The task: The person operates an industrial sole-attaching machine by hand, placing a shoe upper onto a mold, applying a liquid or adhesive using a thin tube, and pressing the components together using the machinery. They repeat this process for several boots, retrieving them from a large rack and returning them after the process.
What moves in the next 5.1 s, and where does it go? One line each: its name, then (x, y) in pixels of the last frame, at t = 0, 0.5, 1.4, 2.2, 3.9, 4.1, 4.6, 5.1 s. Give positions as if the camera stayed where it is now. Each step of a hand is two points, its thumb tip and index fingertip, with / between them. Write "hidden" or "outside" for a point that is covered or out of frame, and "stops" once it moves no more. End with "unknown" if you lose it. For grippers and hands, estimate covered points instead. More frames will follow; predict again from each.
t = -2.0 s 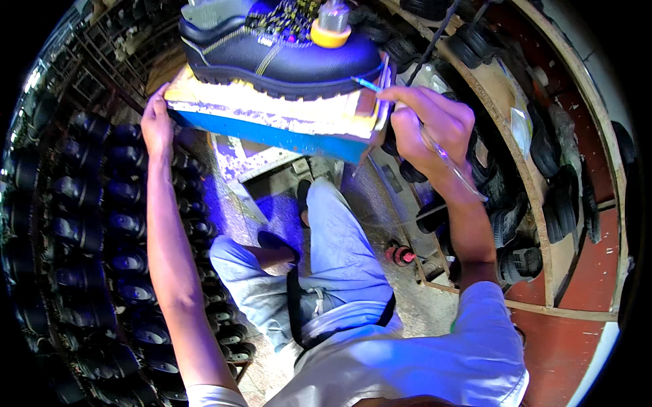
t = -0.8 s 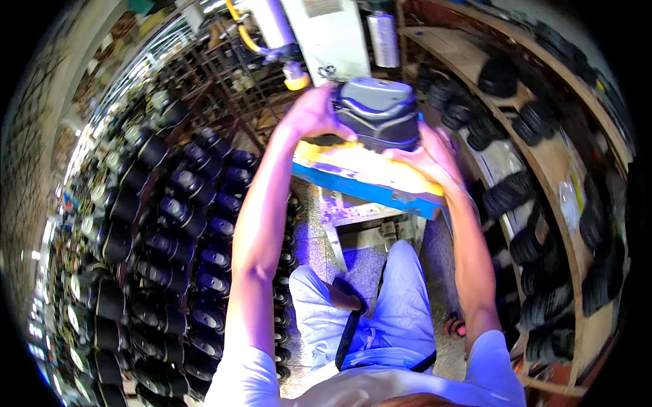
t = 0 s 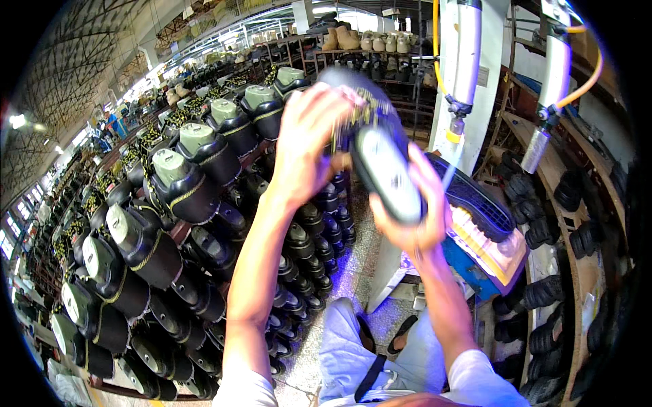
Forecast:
black work boot upper on a last: (372, 142) (311, 76) (323, 79) hidden hidden hidden hidden hidden
black work boot upper on a last: (265, 110) (250, 102) (368, 265) (458, 180) (473, 188) (473, 188) (467, 189) (459, 199)
blue-tipped applicator with thin clear tube: (453, 165) (360, 114) hidden hidden hidden (525, 247) (526, 243) (525, 265)
blue turntable with yellow padded mold: (481, 249) (481, 249) (481, 249) (481, 249) (481, 249) (481, 249) (481, 249) (459, 243)
black rubber sole: (474, 198) (474, 198) (474, 198) (472, 212) (460, 212) (462, 212) (452, 209) (450, 211)
left hand: (351, 150)/(351, 104) (286, 113)/(278, 97) (344, 276)/(343, 219) (421, 196)/(419, 152) (436, 206)/(429, 161) (427, 201)/(427, 158) (406, 178)/(408, 153) (405, 187)/(406, 163)
right hand: (373, 194)/(415, 166) (305, 78)/(321, 69) (411, 273)/(379, 271) (486, 234)/(494, 202) (490, 230)/(497, 197) (491, 229)/(497, 200) (499, 217)/(498, 201) (517, 216)/(518, 205)

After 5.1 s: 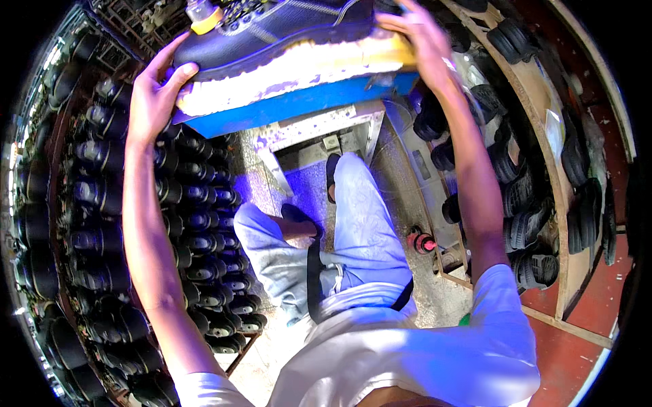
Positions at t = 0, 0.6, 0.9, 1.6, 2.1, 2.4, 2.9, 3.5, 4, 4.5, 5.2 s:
black work boot upper on a last: (275, 28) (318, 62) (330, 57) (247, 67) (281, 34) (336, 37) (306, 36) (324, 25) (313, 27) (285, 13) (318, 10)
blue-tipped applicator with thin clear tube: (440, 81) (453, 160) (448, 146) (347, 108) (406, 80) (414, 113) (347, 99) (432, 102) (488, 115) hidden hidden
blue turntable with yellow padded mold: (297, 86) (322, 127) (333, 122) (283, 104) (291, 83) (339, 101) (306, 88) (317, 86) (302, 95) (292, 91) (300, 73)
black rubber sole: (280, 51) (318, 94) (330, 92) (247, 82) (282, 45) (340, 59) (315, 43) (321, 41) (305, 68) (291, 57) hidden
left hand: (195, 63)/(189, 36) (393, 177)/(394, 163) (413, 175)/(416, 149) (258, 132)/(215, 131) (217, 94)/(187, 92) (260, 77)/(245, 64) (190, 118)/(202, 90) (180, 88)/(192, 73) (192, 50)/(200, 44) (232, 147)/(226, 132) (317, 37)/outside
right hand: (397, 17)/(395, 5) (439, 137)/(412, 121) (418, 123)/(405, 108) (306, 87)/(290, 78) (382, 54)/(370, 42) (391, 83)/(375, 73) (311, 67)/(299, 56) (406, 64)/(403, 54) (468, 83)/(461, 75) (345, 89)/(348, 67) (365, 55)/(374, 21)

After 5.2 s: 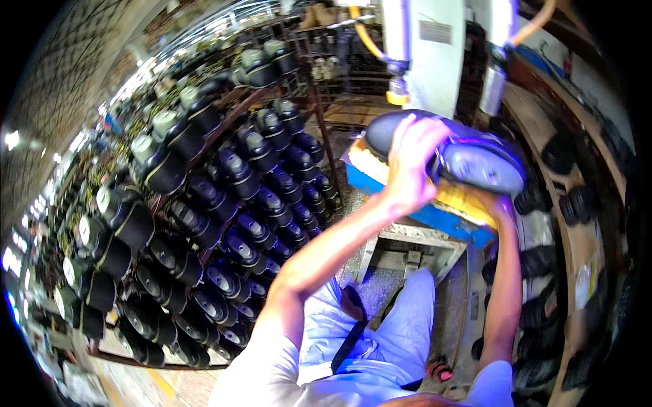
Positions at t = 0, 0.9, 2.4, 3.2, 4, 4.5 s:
black work boot upper on a last: (446, 153) (230, 76) hidden hidden hidden hidden
black work boot upper on a last: (178, 134) (161, 127) (409, 135) (436, 143) (425, 142) (438, 146)
black rubber sole: hidden (383, 157) (442, 166) (426, 173) (415, 171) (424, 172)
left hand: (441, 176)/(441, 132) (201, 106)/(180, 96) (364, 166)/(355, 116) (392, 164)/(392, 124) (365, 147)/(376, 120) (407, 138)/(395, 119)
right hand: (462, 194)/(477, 169) (231, 89)/(244, 70) (455, 190)/(474, 167) (457, 187)/(466, 157) (463, 184)/(479, 157) (462, 185)/(472, 158)

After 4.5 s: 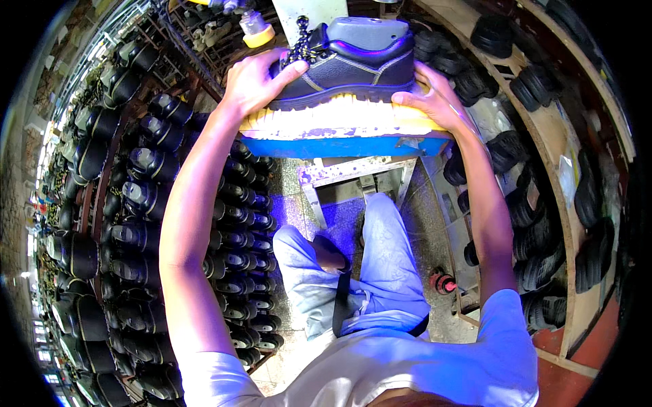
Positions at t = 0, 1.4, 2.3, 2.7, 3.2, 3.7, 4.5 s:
black work boot upper on a last: (344, 61) (349, 124) (314, 134) (291, 109) (372, 104) (351, 97) (362, 70)
blue-tipped applicator with thin clear tube: hidden (454, 210) (397, 193) (400, 134) (430, 172) (380, 157) (471, 162)
blue turntable with yellow padded mold: (344, 127) (350, 172) (321, 162) (333, 138) (372, 156) (343, 139) (354, 131)
black rubber sole: (341, 96) (348, 157) (316, 146) (295, 109) (373, 119) (353, 99) (359, 99)
left hand: (302, 68)/(284, 52) (399, 216)/(405, 203) (344, 199)/(324, 191) (283, 149)/(241, 144) (331, 141)/(316, 126) (255, 150)/(255, 132) (239, 105)/(251, 97)
right hand: (393, 97)/(395, 61) (444, 202)/(420, 177) (367, 167)/(346, 159) (374, 112)/(362, 104) (412, 145)/(397, 136) (351, 124)/(340, 117) (457, 138)/(447, 129)

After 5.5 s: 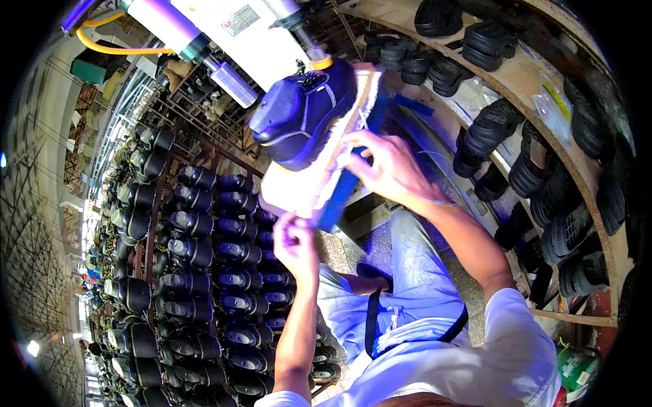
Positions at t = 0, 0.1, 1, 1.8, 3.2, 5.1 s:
black work boot upper on a last: (303, 112) (303, 116) (210, 256) (112, 280) hidden hidden
black work boot upper on a last: hidden hidden (127, 344) (136, 343) (284, 111) (299, 105)
blue-tipped applicator with thin clear tube: hidden hidden (263, 183) (240, 293) (412, 106) hidden
blue turntable with yellow padded mold: (328, 168) (331, 187) (328, 161) stops
black rubber sole: (324, 140) (315, 161) (250, 158) (250, 158) (320, 125) (318, 129)
left hand: (293, 218)/(291, 210) (303, 204)/(297, 195) (230, 269)/(186, 224) (186, 323)/(160, 332) (267, 161)/(241, 133) (291, 148)/(269, 122)
right hand: (353, 158)/(351, 138) (341, 170)/(348, 133) (286, 273)/(238, 217) (195, 293)/(192, 306) (355, 121)/(348, 89) (365, 114)/(358, 84)

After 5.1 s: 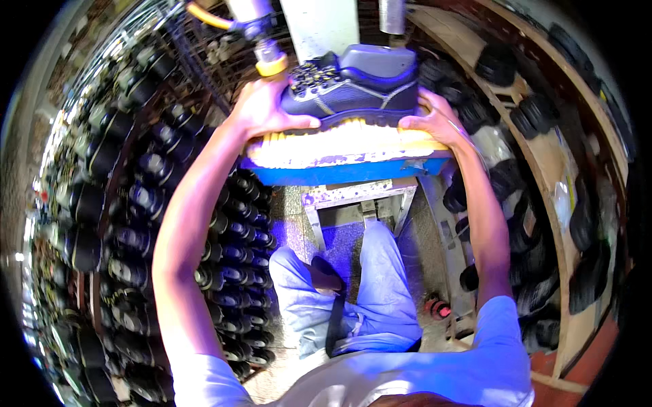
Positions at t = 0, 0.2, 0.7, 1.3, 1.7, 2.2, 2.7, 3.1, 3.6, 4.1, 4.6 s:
black work boot upper on a last: (351, 85) (357, 86) (336, 90) (341, 90) (345, 91) (343, 92) (343, 95) (334, 102) (350, 155) (384, 147) (359, 155)
blue-tipped applicator with thin clear tube: hidden hidden hidden hidden hidden (456, 137) (466, 114) (461, 124) (447, 179) (489, 199) (435, 229)
blue turntable with yellow padded mold: (348, 153) (348, 153) (348, 153) (348, 153) (348, 153) (348, 153) (354, 157) (343, 162) (360, 195) (365, 176) (363, 196)
black rubber sole: (354, 118) (360, 121) (335, 122) (340, 122) (342, 124) (343, 123) (340, 126) (335, 122) (348, 191) (384, 187) (357, 189)
left hand: (318, 126)/(299, 87) (318, 126)/(299, 89) (276, 93)/(277, 80) (271, 117)/(267, 86) (274, 119)/(273, 88) (265, 112)/(264, 87) (261, 103)/(263, 87) (256, 109)/(256, 94) (355, 217)/(340, 195) (405, 223)/(412, 218) (344, 216)/(344, 213)
right hand: (405, 124)/(406, 89) (402, 128)/(402, 89) (396, 124)/(399, 94) (406, 124)/(408, 93) (405, 128)/(408, 97) (403, 110)/(403, 94) (417, 71)/(405, 66) (442, 72)/(426, 63) (459, 188)/(447, 177) (489, 194)/(465, 183) (414, 221)/(401, 202)

